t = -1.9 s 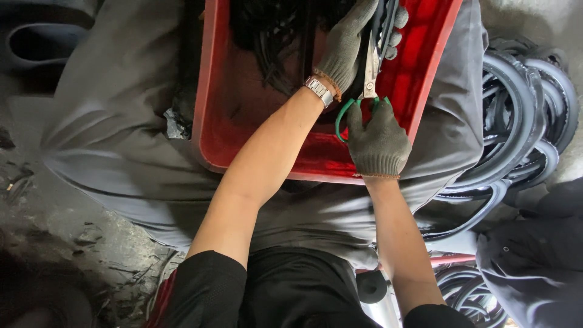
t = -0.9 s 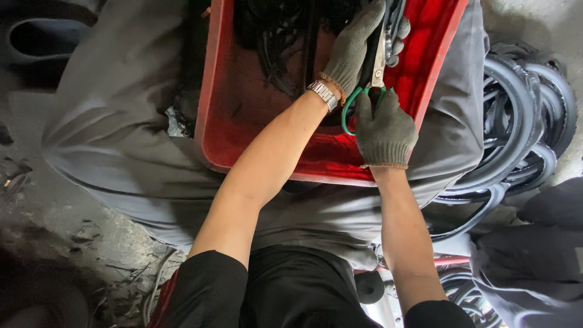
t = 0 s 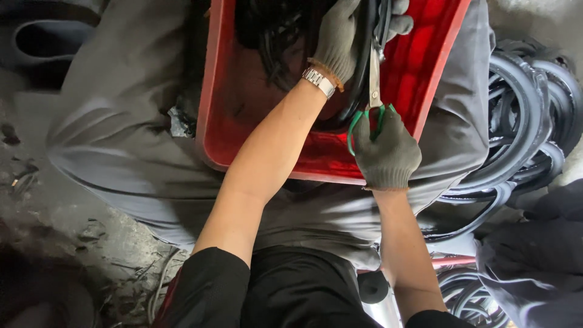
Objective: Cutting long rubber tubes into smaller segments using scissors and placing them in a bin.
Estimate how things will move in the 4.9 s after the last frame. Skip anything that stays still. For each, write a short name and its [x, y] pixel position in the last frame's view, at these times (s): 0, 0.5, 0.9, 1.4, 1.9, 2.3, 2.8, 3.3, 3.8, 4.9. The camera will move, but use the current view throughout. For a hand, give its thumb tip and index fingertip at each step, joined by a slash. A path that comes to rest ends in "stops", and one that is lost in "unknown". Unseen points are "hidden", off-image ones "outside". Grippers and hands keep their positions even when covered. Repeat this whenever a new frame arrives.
green-handled scissors: [374, 97] [371, 94] [371, 86] [372, 85] [373, 84] [375, 92] [377, 94] [379, 81] [380, 78] [374, 100]
black rubber tube loop: [373, 22] [382, 24] [385, 25] [384, 24] [382, 23] [384, 23] [389, 29] [387, 28] [384, 27] [389, 23]
left hand: outside [364, 1]/[377, 4] outside/[398, 2] [377, 3]/[397, 2] [375, 3]/[397, 6] [372, 2]/[394, 3] [379, 9]/[398, 12] [380, 10]/[399, 14] [378, 12]/[396, 19] [369, 0]/outside
right hand: [361, 115]/[376, 118] [354, 110]/[375, 115] [353, 102]/[375, 105] [355, 102]/[373, 105] [357, 102]/[373, 105] [360, 108]/[378, 112] [359, 112]/[382, 117] [359, 98]/[380, 102] [365, 98]/[382, 101] [353, 117]/[375, 122]

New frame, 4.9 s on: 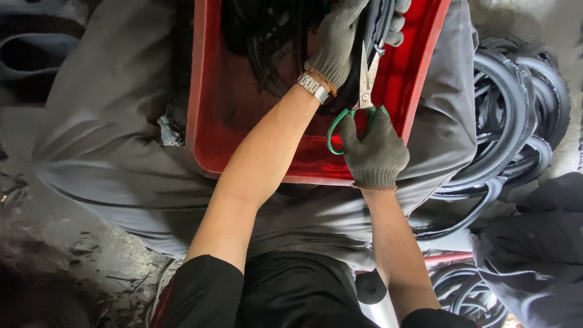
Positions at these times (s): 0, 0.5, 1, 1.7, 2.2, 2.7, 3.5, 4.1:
green-handled scissors: [364, 98] [361, 99] [367, 83] [368, 82] [368, 84] [365, 108] [368, 84] [361, 88]
left hand: outside [361, 6]/outside [368, 4]/[390, 3] [364, 7]/[383, 7] [360, 4]/[380, 5] outside [371, 6]/[394, 10] [369, 6]/[388, 9]
right hand: [345, 116]/[367, 120] [344, 115]/[367, 116] [347, 101]/[371, 105] [351, 102]/[369, 101] [354, 105]/[373, 105] [347, 123]/[368, 126] [348, 101]/[372, 105] [344, 105]/[369, 107]

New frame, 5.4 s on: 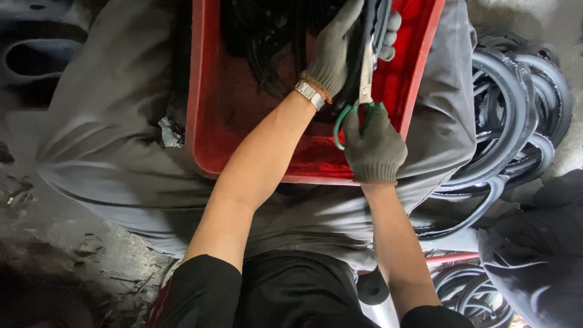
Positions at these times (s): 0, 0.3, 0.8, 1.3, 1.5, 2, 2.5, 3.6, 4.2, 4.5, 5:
left hand: [355, 0]/[385, 8] [356, 7]/[375, 2] [362, 6]/[383, 6] [360, 11]/[379, 15] [360, 8]/[383, 10] [351, 3]/outside [362, 5]/outside [367, 0]/outside outside outside outside
right hand: [349, 111]/[366, 111] [342, 116]/[366, 118] [345, 107]/[370, 110] [350, 104]/[372, 105] [351, 104]/[371, 104] [350, 122]/[369, 123] [345, 111]/[371, 112] [345, 108]/[368, 110] [344, 106]/[365, 104] [348, 106]/[366, 104] [350, 115]/[367, 115]

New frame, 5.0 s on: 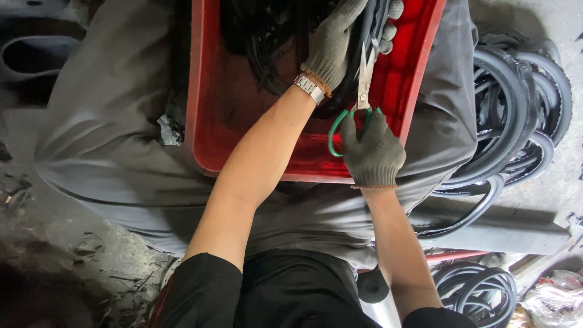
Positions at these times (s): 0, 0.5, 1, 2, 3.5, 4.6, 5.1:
green-handled scissors: [363, 99] [365, 91] [368, 84] [371, 76] [366, 92] [367, 93] [365, 106]
left hand: outside outside outside [366, 0]/[384, 5] [358, 11]/[374, 19] outside/[374, 3] outside
right hand: [348, 116]/[366, 116] [348, 109]/[367, 108] [353, 104]/[370, 103] [355, 97]/[373, 99] [349, 111]/[370, 114] [352, 112]/[371, 111] [345, 124]/[366, 123]

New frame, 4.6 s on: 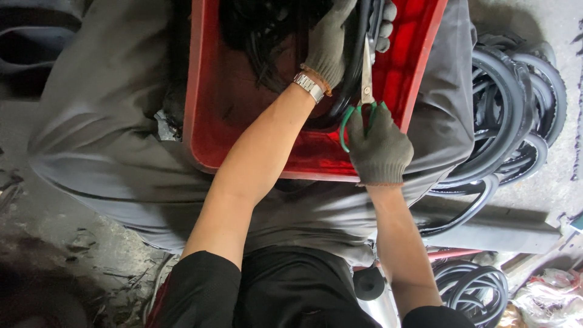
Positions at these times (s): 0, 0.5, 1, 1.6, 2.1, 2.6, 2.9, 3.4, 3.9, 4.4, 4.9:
green-handled scissors: [367, 93] [365, 105] [358, 101] [361, 85] [363, 85] [365, 88] [369, 102] [366, 99] [368, 91] [367, 92] [369, 86]
black rubber tube loop: [367, 22] [374, 22] [372, 23] [375, 23] [375, 24] [373, 23] [375, 27] stops
left hand: outside/[376, 3] outside outside/[381, 0] outside/[389, 4] outside/[385, 7] [365, 3]/[387, 22] outside/[386, 9] [364, 5]/[383, 12] [369, 4]/[388, 23] [369, 4]/[389, 10] [366, 6]/[387, 12]
right hand: [352, 111]/[371, 111] [345, 124]/[366, 123] [341, 118]/[362, 117] [343, 103]/[367, 104] [344, 103]/[364, 103] [349, 108]/[367, 107] [353, 118]/[369, 121] [350, 116]/[371, 117] [352, 109]/[373, 109] [349, 110]/[371, 114] [352, 104]/[371, 106]

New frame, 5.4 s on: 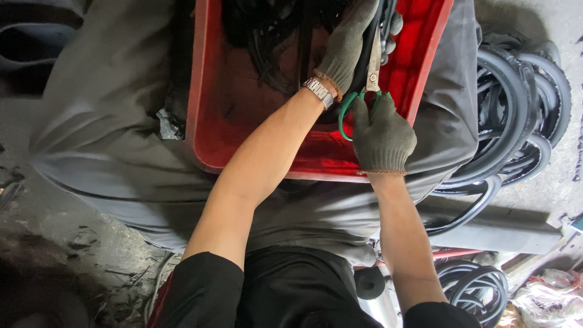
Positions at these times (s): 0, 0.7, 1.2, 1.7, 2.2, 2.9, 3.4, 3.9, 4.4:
green-handled scissors: [373, 80] [370, 92] [367, 95] [369, 88] [371, 86] [375, 101] [374, 100] [373, 93] [374, 83]
left hand: [373, 4]/[390, 11] outside outside/[385, 6] [363, 5]/[379, 17] outside/[383, 8] outside/[380, 5] outside/[383, 5] outside/[383, 9] outside/[382, 14]
right hand: [355, 100]/[374, 102] [357, 108]/[373, 115] [349, 113]/[373, 117] [350, 109]/[376, 111] [356, 107]/[377, 108] [363, 120]/[377, 122] [362, 119]/[376, 120] [358, 113]/[380, 114] [359, 103]/[380, 105]

